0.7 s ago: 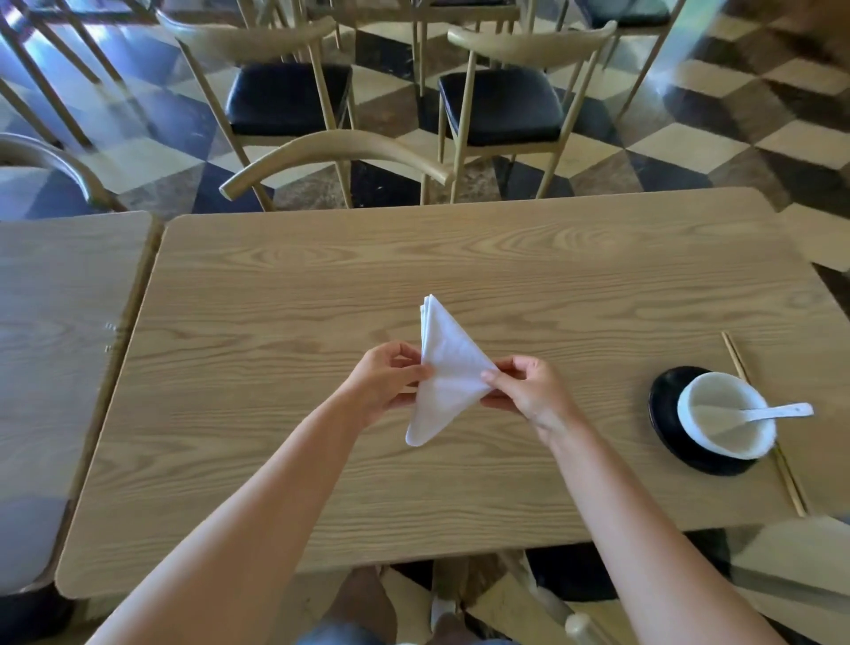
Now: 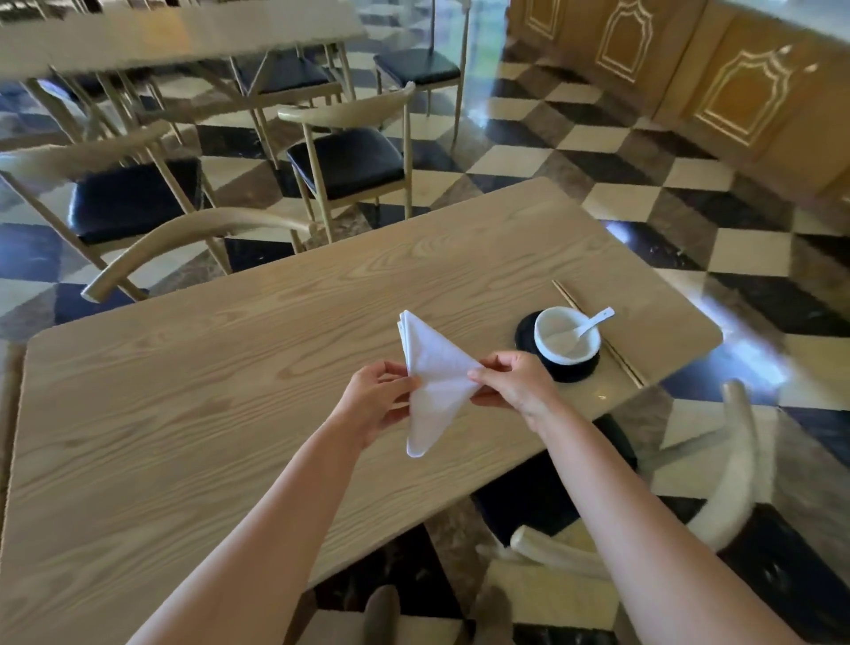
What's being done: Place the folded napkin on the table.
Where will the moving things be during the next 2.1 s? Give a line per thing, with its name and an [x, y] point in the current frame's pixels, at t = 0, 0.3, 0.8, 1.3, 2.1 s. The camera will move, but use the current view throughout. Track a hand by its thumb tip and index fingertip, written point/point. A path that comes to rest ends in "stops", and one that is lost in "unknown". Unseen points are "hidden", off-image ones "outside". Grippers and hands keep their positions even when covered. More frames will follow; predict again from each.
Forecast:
white folded triangular napkin: [434, 380] [554, 383] [719, 331] [676, 299] [650, 324]
left hand: [417, 382]/[414, 375] [531, 385]/[529, 377] [710, 343]/[695, 326] [678, 321]/[656, 296] [654, 338]/[639, 301]
right hand: [467, 374]/[469, 370] [587, 376]/[593, 375] [749, 319]/[753, 318] [699, 292]/[692, 290] [658, 325]/[642, 299]

